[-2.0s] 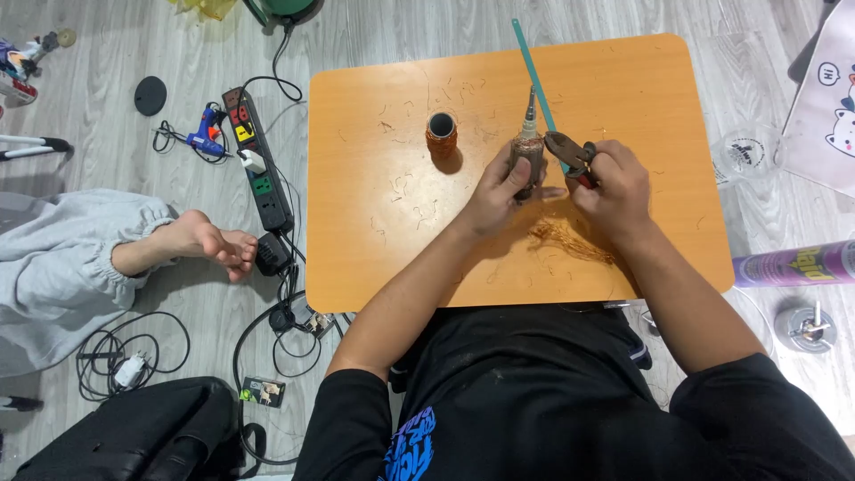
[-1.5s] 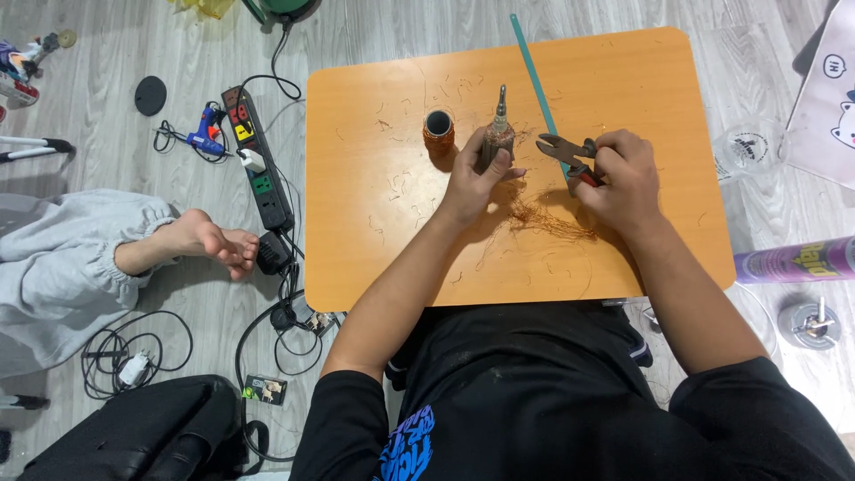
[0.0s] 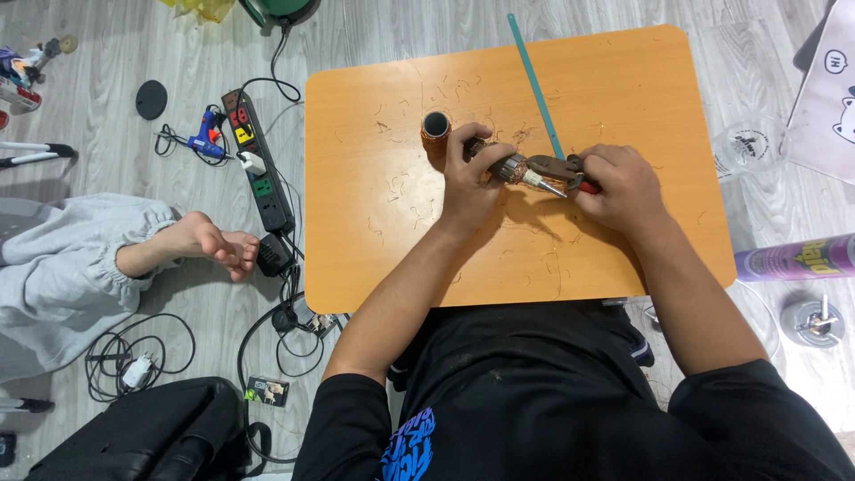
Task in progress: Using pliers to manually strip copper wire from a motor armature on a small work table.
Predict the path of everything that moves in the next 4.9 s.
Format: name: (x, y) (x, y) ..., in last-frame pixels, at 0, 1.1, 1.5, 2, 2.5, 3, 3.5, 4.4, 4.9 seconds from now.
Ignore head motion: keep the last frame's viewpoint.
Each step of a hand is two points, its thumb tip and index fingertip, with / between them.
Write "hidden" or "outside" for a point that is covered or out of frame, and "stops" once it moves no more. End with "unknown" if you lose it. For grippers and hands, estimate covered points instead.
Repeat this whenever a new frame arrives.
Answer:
motor armature: (509, 166) (525, 159) (530, 163) (533, 159) (537, 157) (530, 159) (482, 143) (513, 158) (516, 165)
red-handled cutting pliers: (566, 171) (572, 162) (577, 162) (581, 161) (595, 151) (589, 150) (616, 133) (569, 158) (564, 168)
left hand: (511, 166)/(517, 155) (541, 171)/(547, 154) (534, 167)/(556, 164) (541, 170)/(549, 161) (548, 175)/(536, 139) (542, 176)/(529, 138) (494, 155)/(497, 137) (522, 175)/(530, 132) (524, 179)/(535, 137)
right hand: (580, 179)/(596, 186) (590, 170)/(599, 180) (596, 162)/(605, 183) (601, 158)/(610, 182) (612, 154)/(620, 174) (599, 150)/(611, 174) (611, 125)/(612, 152) (569, 162)/(595, 174) (558, 173)/(586, 183)

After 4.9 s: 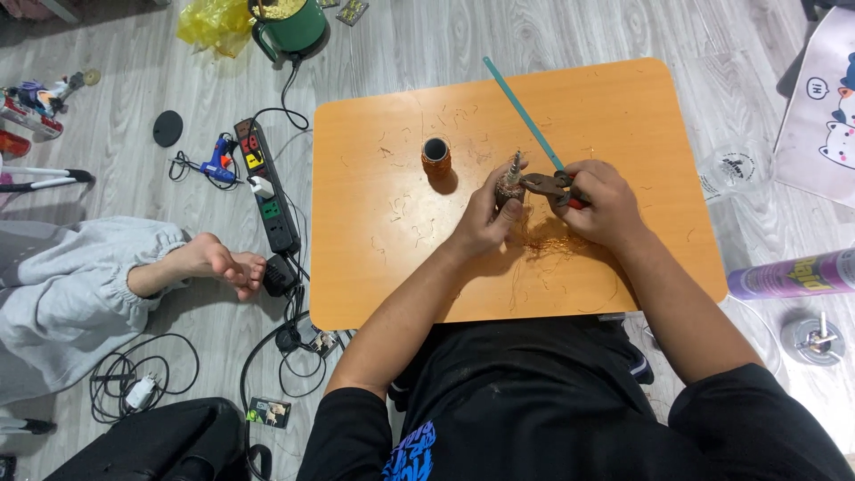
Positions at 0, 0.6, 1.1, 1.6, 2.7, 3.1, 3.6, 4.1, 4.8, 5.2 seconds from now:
red-handled cutting pliers: (556, 188) (556, 187) (562, 181) (568, 175) (570, 184) (571, 182) (570, 189) (563, 192) (564, 187) (565, 178)
left hand: (517, 198)/(527, 160) (519, 198)/(519, 165) (525, 192)/(505, 164) (525, 184)/(514, 167) (517, 180)/(540, 181) (517, 184)/(536, 179) (497, 186)/(515, 166) (513, 194)/(532, 178) (518, 183)/(514, 158) (530, 189)/(514, 153)
right hand: (551, 194)/(577, 202) (564, 193)/(582, 202) (582, 185)/(588, 195) (593, 177)/(597, 191) (574, 171)/(595, 195) (579, 176)/(594, 199) (575, 185)/(594, 199) (565, 192)/(587, 205) (577, 189)/(593, 198) (583, 185)/(598, 194)

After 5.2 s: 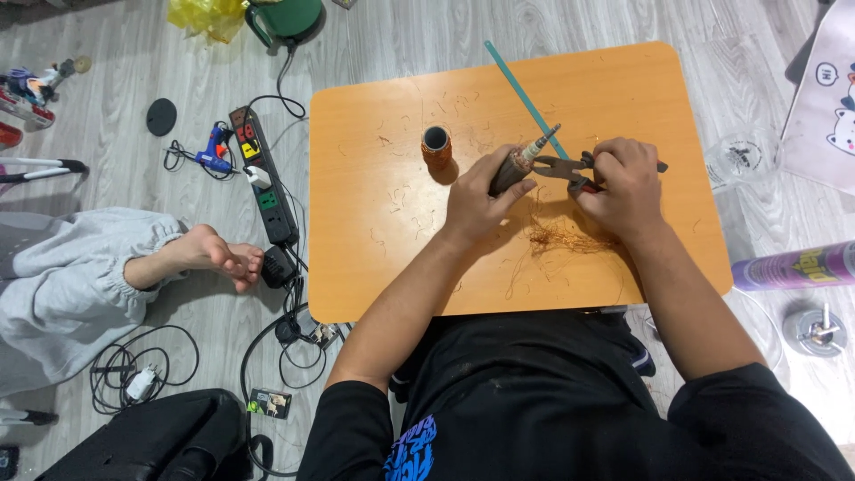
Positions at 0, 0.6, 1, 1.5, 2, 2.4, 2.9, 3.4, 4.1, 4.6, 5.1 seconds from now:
motor armature: (516, 164) (514, 167) (513, 165) (498, 154) (507, 160) (505, 162) (503, 159) (507, 167) (512, 166) (518, 176) (519, 176)
red-handled cutting pliers: (570, 170) (572, 172) (571, 169) (565, 150) (567, 159) (567, 163) (570, 162) (566, 169) stops
left hand: (535, 182)/(519, 144) (540, 186)/(519, 145) (538, 183)/(517, 144) (525, 169)/(501, 138) (529, 177)/(509, 139) (521, 180)/(506, 141) (526, 176)/(507, 140) (527, 186)/(515, 146) (526, 186)/(525, 159) (519, 181)/(532, 180) (513, 178)/(531, 186)
right hand: (589, 177)/(604, 186) (591, 184)/(601, 187) (592, 182)/(600, 188) (573, 162)/(598, 163) (587, 167)/(601, 174) (587, 176)/(596, 177) (589, 175)/(602, 177) (589, 184)/(596, 183) (568, 181)/(592, 188) (568, 179)/(594, 189) (568, 174)/(591, 191)

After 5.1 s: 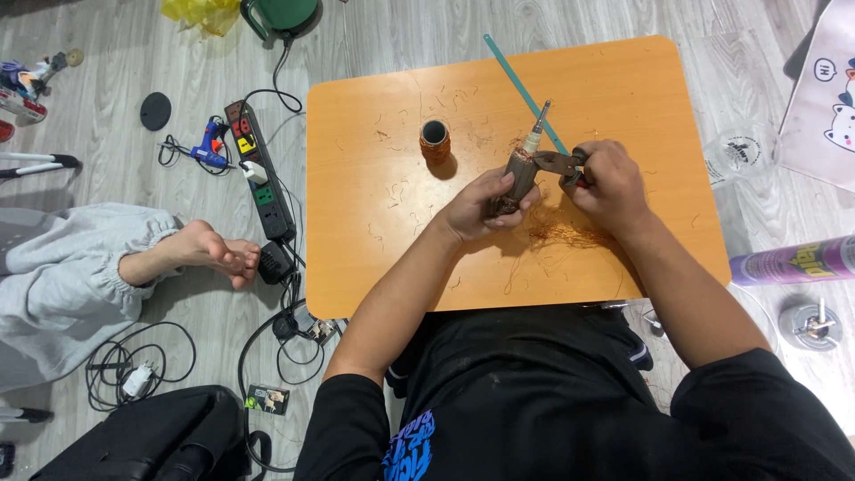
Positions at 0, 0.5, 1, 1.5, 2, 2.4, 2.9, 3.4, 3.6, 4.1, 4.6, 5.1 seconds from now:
motor armature: (520, 170) (523, 181) (520, 183) (509, 162) (509, 165) (512, 167) (515, 171) (512, 167) (510, 167) (503, 162) (510, 169) (510, 167)
left hand: (513, 171)/(531, 180) (512, 180)/(533, 192) (512, 187)/(534, 189) (506, 168)/(537, 157) (503, 165)/(526, 172) (506, 168)/(522, 179) (507, 172)/(519, 183) (502, 167)/(518, 177) (500, 165)/(516, 174) (495, 161)/(527, 158) (502, 166)/(520, 174) (502, 163)/(517, 171)
right hand: (568, 168)/(592, 184) (562, 169)/(591, 189) (554, 179)/(590, 192) (576, 166)/(606, 179) (565, 167)/(596, 176) (568, 169)/(597, 178) (591, 159)/(605, 177) (585, 165)/(607, 178) (583, 165)/(603, 182) (587, 166)/(601, 175) (572, 179)/(590, 179) (571, 174)/(590, 180)

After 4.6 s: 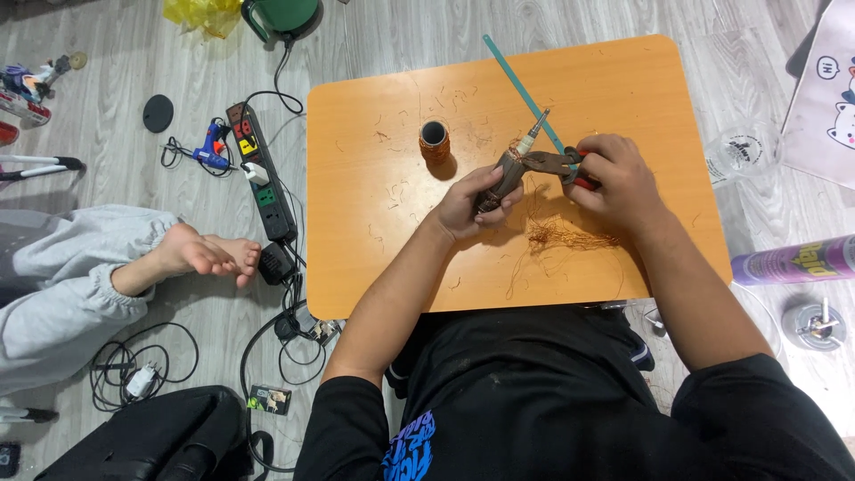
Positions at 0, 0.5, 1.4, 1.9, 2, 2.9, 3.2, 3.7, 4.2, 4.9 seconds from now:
red-handled cutting pliers: (561, 164) (561, 163) (563, 167) (566, 168) (565, 168) (567, 170) (567, 170) (572, 159) (569, 156) (574, 151)
left hand: (500, 166)/(518, 174) (501, 163)/(516, 171) (510, 168)/(523, 171) (519, 178)/(529, 173) (518, 178)/(531, 172) (512, 174)/(527, 170) (512, 172)/(527, 170) (528, 174)/(531, 151) (533, 172)/(515, 131) (515, 160)/(526, 141)
right hand: (571, 178)/(589, 179) (570, 174)/(590, 180) (566, 182)/(589, 188) (574, 177)/(597, 187) (574, 178)/(595, 186) (569, 177)/(596, 187) (571, 178)/(596, 188) (582, 172)/(599, 181) (575, 165)/(594, 178) (585, 161)/(600, 170)

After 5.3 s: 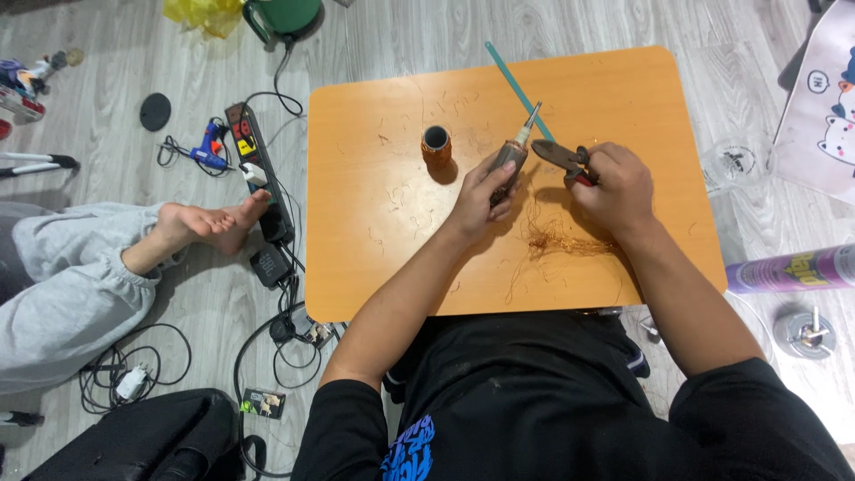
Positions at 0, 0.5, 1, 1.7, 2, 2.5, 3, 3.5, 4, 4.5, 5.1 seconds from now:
left hand: (510, 163)/(521, 149) (511, 160)/(521, 152) (508, 160)/(520, 155) (510, 158)/(520, 168) (507, 160)/(518, 168) (508, 159)/(519, 165) (505, 159)/(517, 164) (510, 162)/(522, 160) (516, 162)/(530, 152) stops

